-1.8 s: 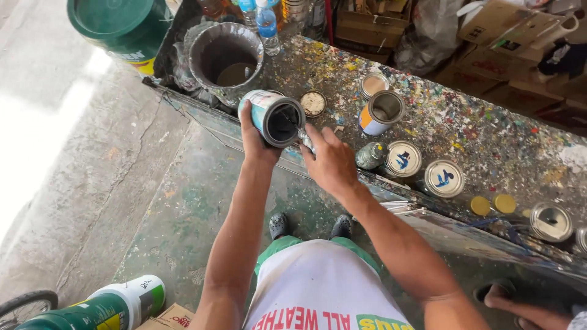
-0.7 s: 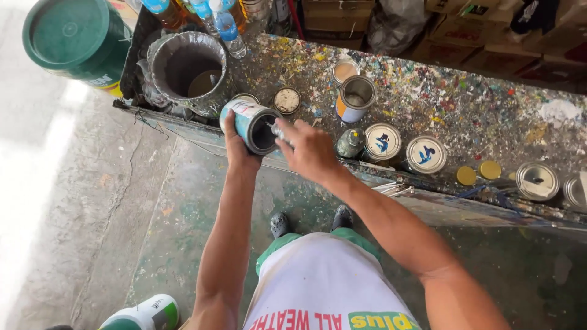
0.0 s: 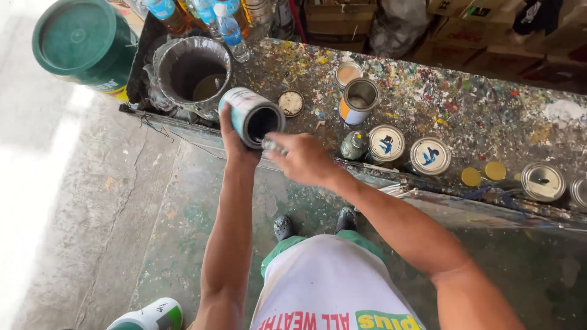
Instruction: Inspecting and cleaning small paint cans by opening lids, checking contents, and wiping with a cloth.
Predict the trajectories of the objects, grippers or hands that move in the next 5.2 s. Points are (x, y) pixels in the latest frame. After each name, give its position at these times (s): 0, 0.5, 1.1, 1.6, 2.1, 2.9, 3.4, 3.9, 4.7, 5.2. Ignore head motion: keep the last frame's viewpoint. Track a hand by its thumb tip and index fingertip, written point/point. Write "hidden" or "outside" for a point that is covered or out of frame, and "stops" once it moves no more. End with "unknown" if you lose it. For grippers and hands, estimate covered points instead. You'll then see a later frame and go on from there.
teal and white paint can: (251, 116) (229, 114) (234, 118) (208, 117) (225, 129) (233, 122) (210, 132) (210, 135) (233, 171) (198, 171)
gray cloth: (263, 124) (240, 123) (246, 127) (230, 123) (253, 150) (260, 143) (327, 135) (314, 140) (228, 160) (221, 181)
paint-crusted palette knife: (271, 145) (272, 137) (266, 142) (331, 98) hidden hidden (274, 127) (274, 127) (288, 121) (294, 118)
left hand: (222, 103)/(244, 103) (199, 106)/(227, 101) (203, 108)/(232, 102) (172, 112)/(205, 101) (210, 116)/(207, 125) (214, 117)/(230, 114) (180, 133)/(209, 123) (185, 141)/(211, 131) (209, 167)/(233, 151) (187, 186)/(210, 170)
right hand: (275, 149)/(269, 138) (286, 152)/(274, 132) (274, 152)/(266, 135) (335, 125)/(331, 111) (275, 157)/(258, 144) (273, 158)/(274, 173) (334, 146)/(328, 157) (318, 141)/(319, 147) (261, 147)/(252, 146) (286, 120)/(291, 117)

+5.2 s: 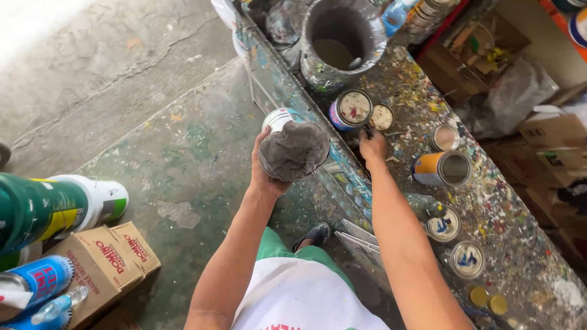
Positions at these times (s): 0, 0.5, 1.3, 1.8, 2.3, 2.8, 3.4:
teal and white paint can: (281, 126) (244, 100) (308, 112) (311, 115) (295, 111) (261, 99) (299, 120)
gray cloth: (293, 150) (267, 121) (333, 134) (332, 141) (315, 131) (282, 113) (332, 141)
paint-crusted palette knife: (368, 132) (373, 180) (348, 166) (336, 159) (338, 141) (396, 139) hidden
left hand: (262, 133)/(290, 133) (231, 105)/(261, 98) (302, 106)/(287, 108) (306, 107)/(289, 109) (287, 100)/(277, 103) (233, 88)/(249, 86) (294, 115)/(273, 112)
right hand: (365, 131)/(368, 130) (374, 187)/(368, 171) (328, 154)/(330, 140) (328, 159)/(329, 147) (337, 155)/(334, 138) (404, 157)/(401, 143) (328, 178)/(336, 142)

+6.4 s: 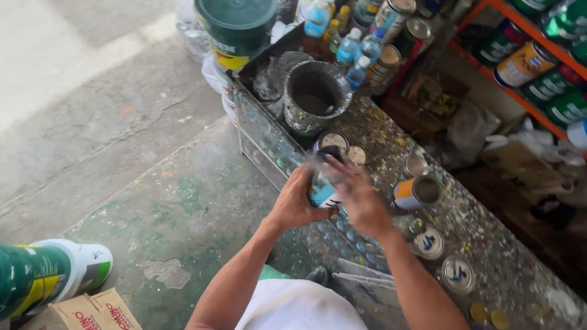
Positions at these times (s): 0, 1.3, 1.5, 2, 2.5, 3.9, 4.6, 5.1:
teal and white paint can: (325, 186) (382, 164) (375, 190) (423, 73) (384, 95) (371, 86) stops
gray cloth: (330, 156) (479, 205) (491, 215) (495, 233) (489, 249) (526, 300) (507, 249) (441, 142)
left hand: (336, 215)/(320, 163) (385, 187)/(349, 142) (373, 210)/(360, 166) (411, 103)/(414, 54) (363, 106)/(396, 81) (388, 174)/(407, 166) (426, 117)/(436, 127) (436, 123)/(438, 138)
right hand: (350, 181)/(343, 166) (510, 220)/(502, 204) (523, 227)/(509, 211) (523, 250)/(524, 244) (515, 270)/(518, 271) outside/(553, 319) (534, 270)/(529, 255) (422, 147)/(430, 134)

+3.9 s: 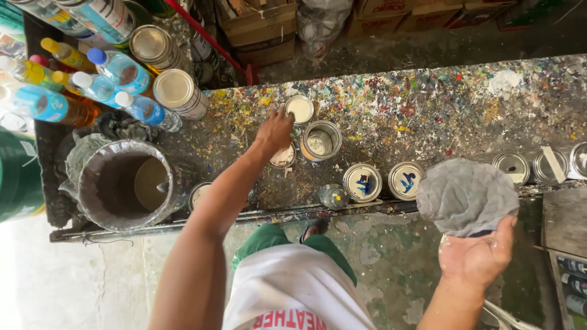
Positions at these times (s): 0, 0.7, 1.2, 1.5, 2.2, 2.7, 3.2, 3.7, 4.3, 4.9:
gray cloth: (468, 196) (418, 173) (283, 113) (324, 138) (271, 124) (258, 152) (387, 172) (461, 211) (451, 218) (456, 220)
larger metal can lid: hidden (258, 104) (266, 120) (276, 130) (257, 139) (247, 133) (175, 90) stops
small speckled can lid: (283, 155) (283, 155) (283, 155) (283, 155) (283, 155) (283, 155) (283, 155) (285, 156) (331, 140) (336, 142)
left hand: (287, 144)/(294, 117) (247, 96)/(270, 83) (258, 100)/(279, 99) (267, 112)/(274, 112) (234, 116)/(273, 109) (226, 112)/(255, 107) (198, 80)/(184, 62) (286, 171)/(293, 140) (327, 161)/(328, 140) (321, 157)/(326, 138)
right hand: (511, 220)/(501, 189) (451, 188)/(441, 157) (272, 136)/(266, 114) (345, 126)/(327, 118) (281, 143)/(264, 130) (270, 167)/(259, 161) (393, 184)/(388, 176) (498, 222)/(487, 200) (478, 227)/(467, 203) (486, 230)/(474, 205)

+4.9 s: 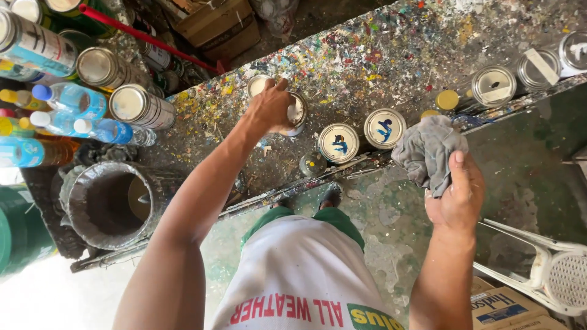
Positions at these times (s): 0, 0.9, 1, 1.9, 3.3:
gray cloth: (429, 153) (436, 162) (434, 164) (423, 154) (382, 123)
small speckled can lid: (293, 109) (247, 132) (239, 130) stops
small cream can lid: (260, 86) (260, 86) (265, 90) (288, 109) (267, 111)
left hand: (293, 130)/(293, 109) (257, 117)/(254, 98) (258, 109)/(263, 76) (292, 130)/(283, 114) (255, 99)/(271, 81)
right hand: (459, 154)/(446, 132) (463, 162)/(451, 146) (461, 162)/(451, 147) (450, 154)/(437, 137) (388, 147)/(386, 127)

